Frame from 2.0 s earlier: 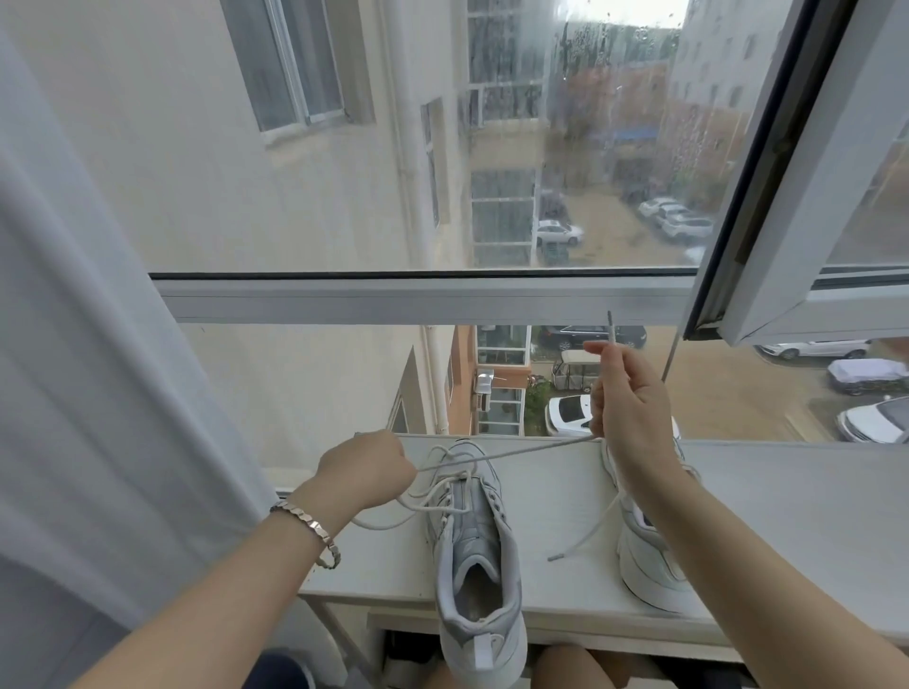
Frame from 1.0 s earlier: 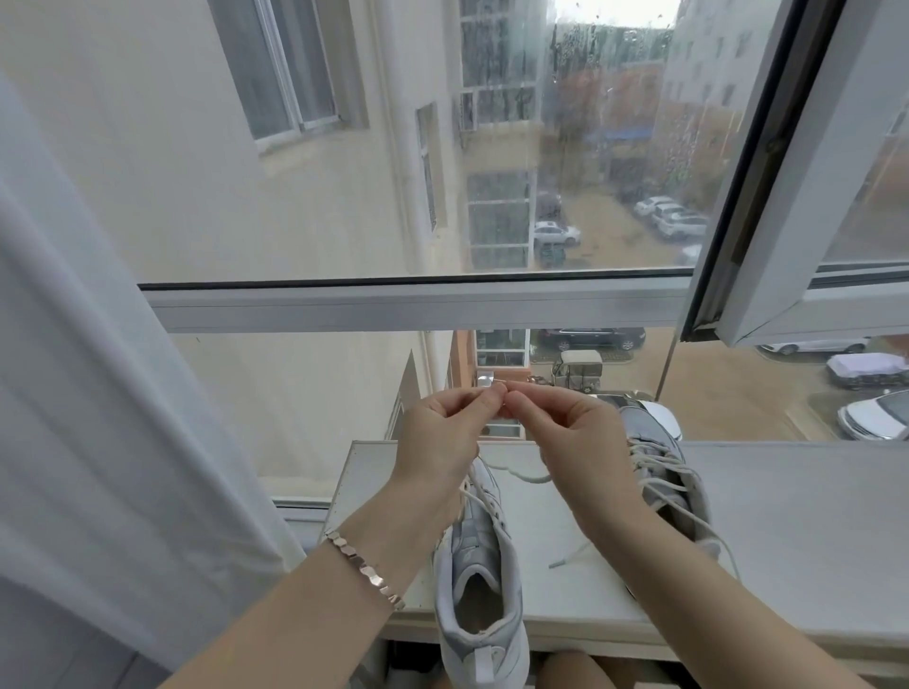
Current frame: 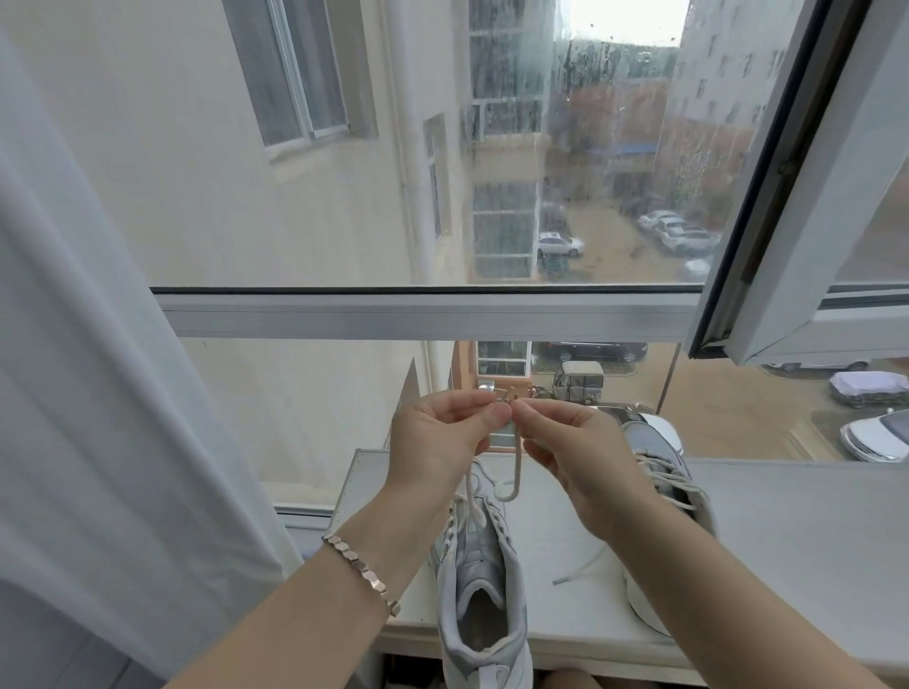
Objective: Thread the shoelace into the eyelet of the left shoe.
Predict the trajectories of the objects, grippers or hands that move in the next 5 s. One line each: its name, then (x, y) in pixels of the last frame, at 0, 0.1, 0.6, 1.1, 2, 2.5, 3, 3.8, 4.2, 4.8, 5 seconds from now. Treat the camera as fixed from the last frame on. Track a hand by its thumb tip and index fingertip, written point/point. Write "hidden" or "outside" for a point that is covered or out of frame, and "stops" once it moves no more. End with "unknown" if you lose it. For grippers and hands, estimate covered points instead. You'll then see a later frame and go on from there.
off-white shoelace: (514, 455) (513, 453) (506, 459) (504, 407) (467, 464) (468, 457) (500, 450) (542, 352) (537, 350) (492, 460) (493, 465)
left hand: (511, 406)/(501, 390) (511, 406)/(502, 399) (522, 418)/(509, 403) (520, 379)/(514, 348) (466, 417)/(480, 445) (477, 417)/(495, 430) (471, 503)/(440, 488) (534, 346)/(563, 346) (527, 357)/(554, 374) (503, 422)/(517, 441) (504, 419)/(522, 436)
right hand: (503, 404)/(498, 405) (502, 405)/(495, 404) (505, 395)/(486, 395) (509, 319)/(496, 330) (518, 444)/(517, 458) (456, 436)/(445, 442) (502, 395)/(492, 419) (544, 287)/(530, 299) (571, 262)/(560, 265) (510, 464)/(505, 453) (486, 449)/(476, 444)

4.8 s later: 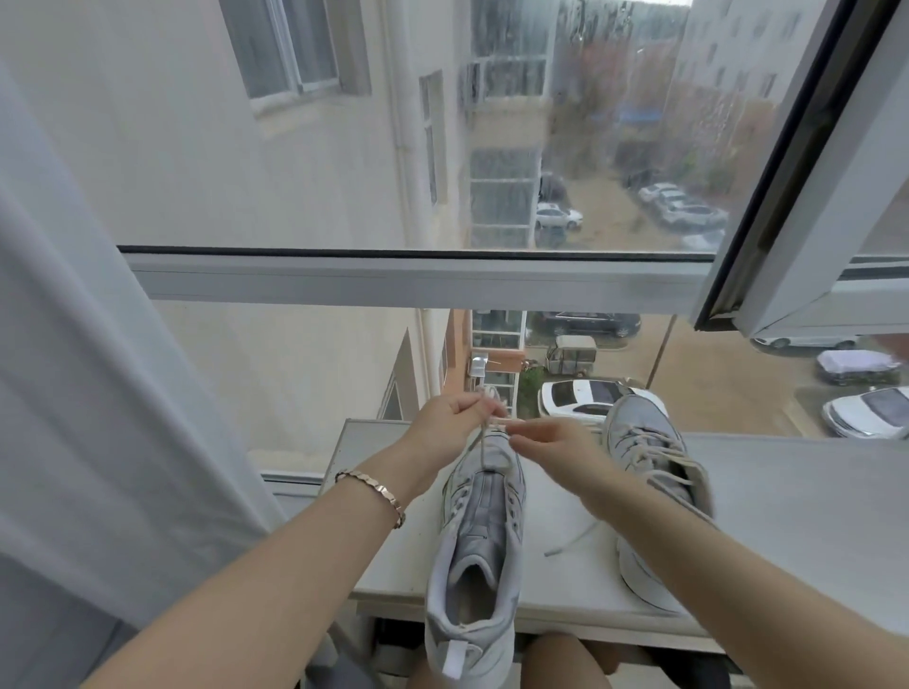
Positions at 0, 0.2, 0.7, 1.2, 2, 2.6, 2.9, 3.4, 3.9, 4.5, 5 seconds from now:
white and grey sneaker: (476, 547) (476, 547) (478, 558) (487, 561) (481, 539) (482, 541) (482, 541) (482, 541) (485, 548) (455, 560) (448, 556)
off-white shoelace: (486, 433) (487, 438) (496, 431) (512, 416) (510, 400) (586, 397) (497, 353) (519, 385) (514, 429) (544, 436) (537, 434)
left hand: (498, 395)/(512, 414) (500, 392)/(519, 409) (520, 480)/(501, 465) (517, 481)/(490, 448) (462, 422)/(477, 437) (578, 365)/(597, 388) (406, 362)/(420, 384) (463, 304)/(467, 314) (514, 493)/(495, 473) (491, 514)/(497, 485) (497, 497)/(495, 489)
right hand: (504, 438)/(499, 426) (480, 422)/(470, 417) (482, 405)/(483, 422) (513, 347)/(506, 360) (538, 331)/(523, 349) (584, 295)/(560, 334) (636, 305)/(645, 331) (603, 388)/(590, 373) (560, 463)/(553, 457) (510, 497)/(508, 496) (502, 485)/(501, 482)

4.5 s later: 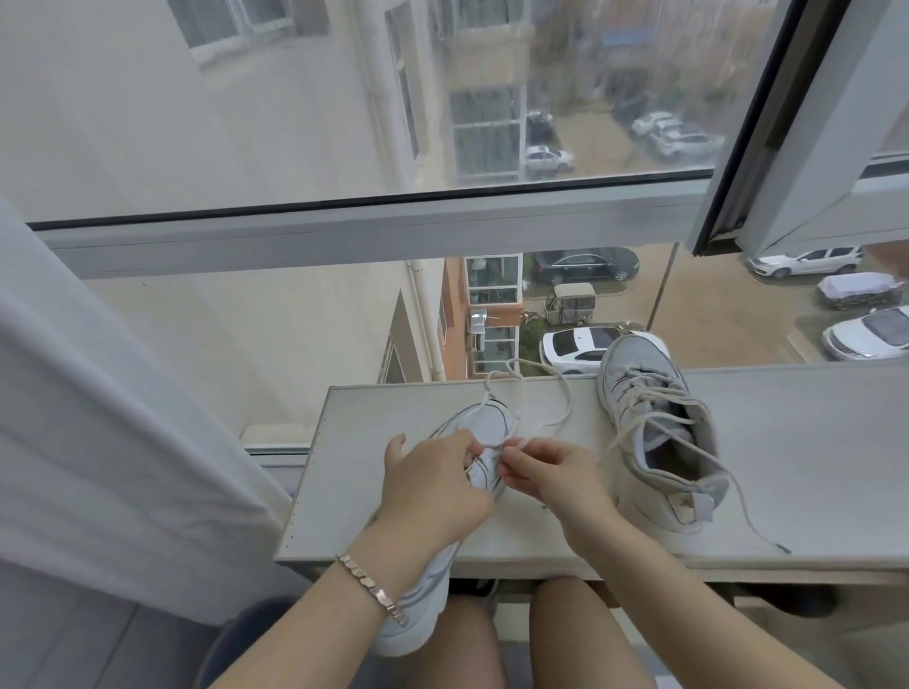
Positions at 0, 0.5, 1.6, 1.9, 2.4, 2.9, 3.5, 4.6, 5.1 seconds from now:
white and grey sneaker: (440, 526) (432, 522) (419, 521) (411, 523) (416, 522) (416, 521) (425, 536) (456, 524) (455, 525)
off-white shoelace: (533, 386) (526, 385) (517, 396) (508, 395) (513, 397) (512, 397) (504, 388) stops
left hand: (481, 472)/(486, 442) (486, 454)/(484, 446) (481, 478)/(483, 458) (481, 485)/(491, 465) (482, 485)/(490, 469) (484, 481)/(485, 467) (471, 481)/(458, 424) (452, 421)/(445, 438) (451, 423)/(443, 440)
right hand: (501, 453)/(498, 452) (492, 442)/(490, 438) (485, 460)/(489, 455) (497, 464)/(488, 455) (483, 462)/(487, 457) (490, 469)/(493, 451) (480, 464)/(472, 460) (473, 436)/(474, 445) (473, 434)/(486, 460)

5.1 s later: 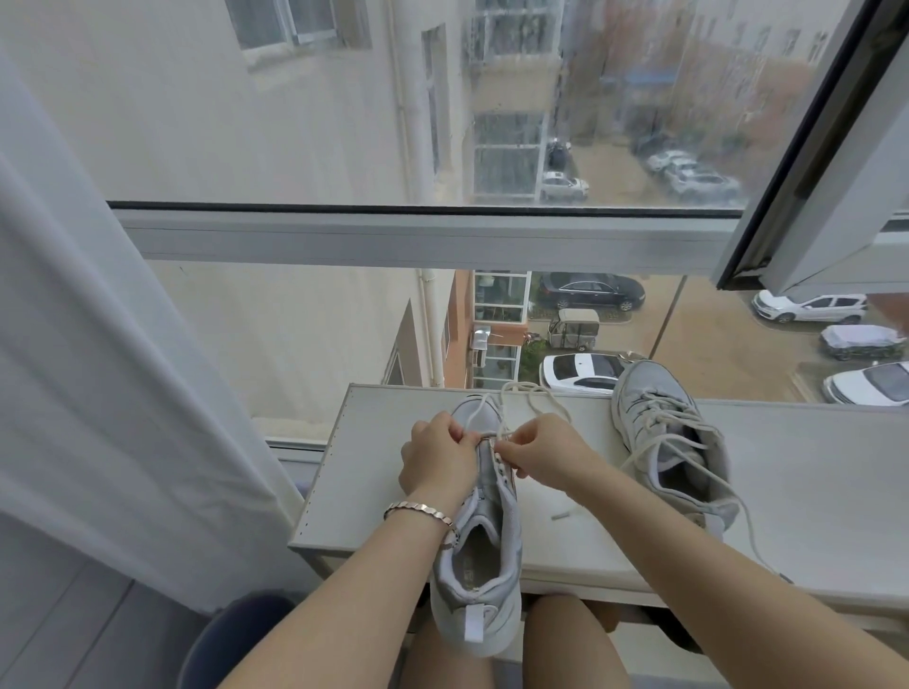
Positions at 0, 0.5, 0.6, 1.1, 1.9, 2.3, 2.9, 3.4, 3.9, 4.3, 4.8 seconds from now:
off-white shoelace: (521, 398) (527, 431) (524, 430) (514, 430) (567, 449) (509, 431) (556, 465) (495, 413) (501, 421) (500, 430) (500, 434)
right hand: (493, 439)/(503, 465) (623, 452)/(662, 478) (537, 427)/(579, 468) (489, 440)/(514, 473) (649, 405)/(689, 427) (478, 434)/(511, 470) (590, 469)/(636, 508) (501, 410)/(509, 436) (485, 443)/(517, 473) (520, 431)/(500, 444) (495, 439)/(518, 426)

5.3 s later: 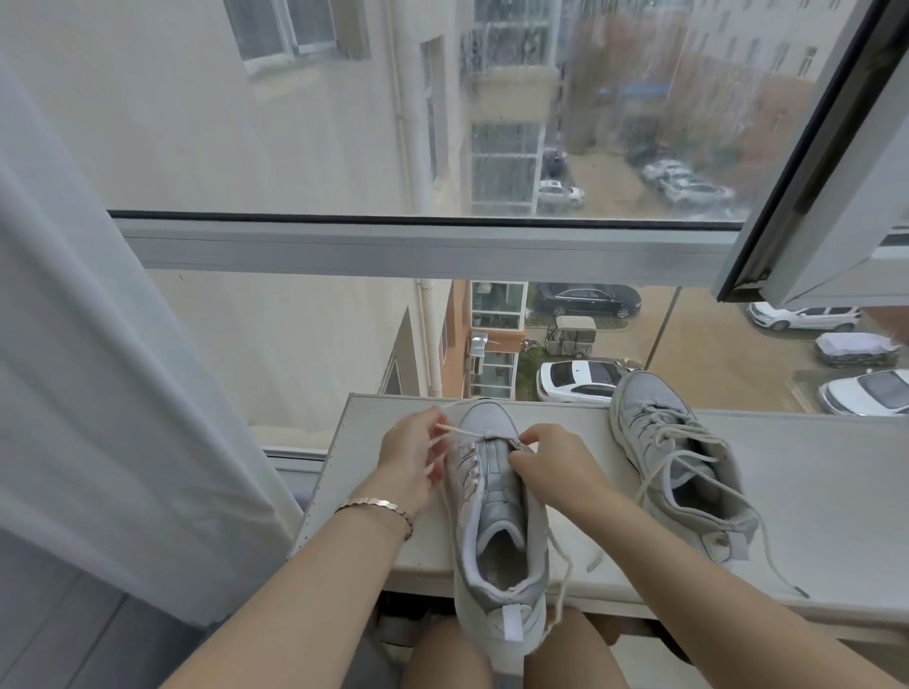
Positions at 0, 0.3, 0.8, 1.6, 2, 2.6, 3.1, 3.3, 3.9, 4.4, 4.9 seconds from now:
white and grey sneaker: (496, 523) (522, 504) (524, 504) (524, 504) (512, 514) (484, 545) (481, 550) (484, 551) (477, 553) stops
off-white shoelace: (470, 433) (458, 433) (471, 394) (565, 440) (553, 416) (534, 479) (533, 488) (535, 489) (538, 518) (541, 497) (540, 522)
left hand: (437, 414)/(447, 424) (391, 409)/(394, 419) (350, 387)/(366, 374) (529, 413)/(487, 391) (492, 472)/(496, 476) (501, 460)/(498, 464) (501, 457)/(497, 459) (499, 460)/(496, 469) (502, 473)/(505, 468) (501, 476)/(500, 491) (498, 475)/(485, 506)
right hand: (521, 454)/(516, 450) (553, 438)/(543, 406) (557, 363)/(581, 402) (630, 284)/(658, 301) (569, 383)/(568, 418) (517, 448)/(512, 450) (508, 446)/(502, 451) (504, 449)/(496, 451) (507, 458)/(488, 456) (496, 460)/(488, 470) (500, 456)/(488, 462)

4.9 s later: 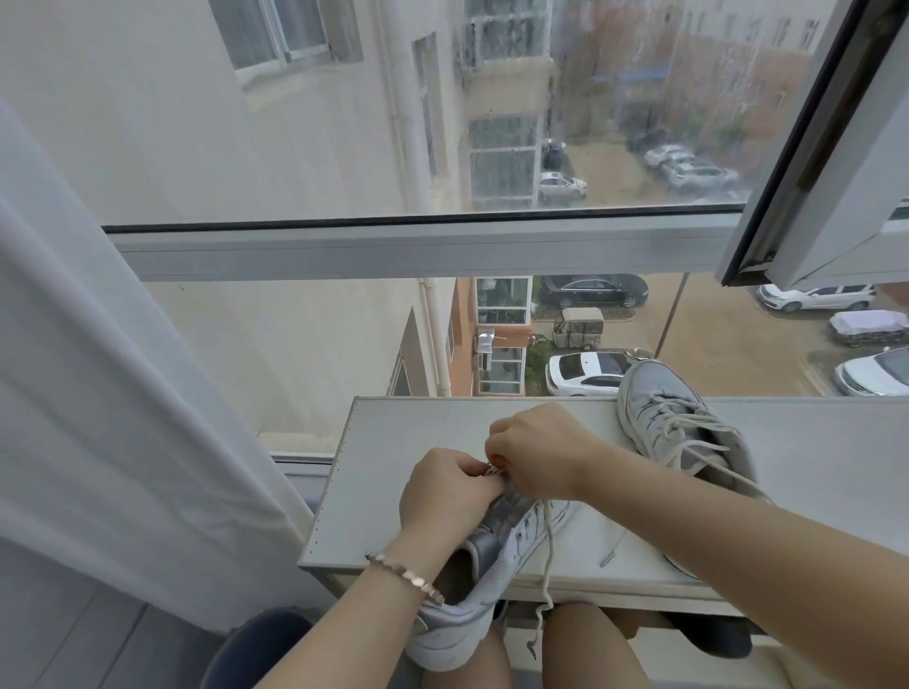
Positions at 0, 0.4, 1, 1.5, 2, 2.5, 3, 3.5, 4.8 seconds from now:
white and grey sneaker: (483, 554) (477, 551) (481, 541) (492, 538) (526, 517) (522, 532) (525, 534) (520, 539) (519, 542)
off-white shoelace: (548, 519) (542, 533) (514, 433) (478, 444) (500, 431) (506, 434) (502, 441) (449, 489) (493, 453)
left hand: (504, 473)/(492, 504) (475, 479)/(468, 501) (466, 406)/(494, 426) (451, 408)/(466, 411) (440, 453)/(456, 437) (514, 445)/(494, 453) (496, 438)/(497, 457) (431, 451)/(429, 476) (493, 428)/(490, 435)
right hand: (506, 454)/(494, 460) (470, 423)/(463, 429) (502, 465)/(548, 441) (527, 459)/(540, 454) (563, 444)/(568, 445) (542, 449)/(546, 441) (516, 434)/(515, 437) (517, 431)/(514, 437) (514, 439)/(511, 441)

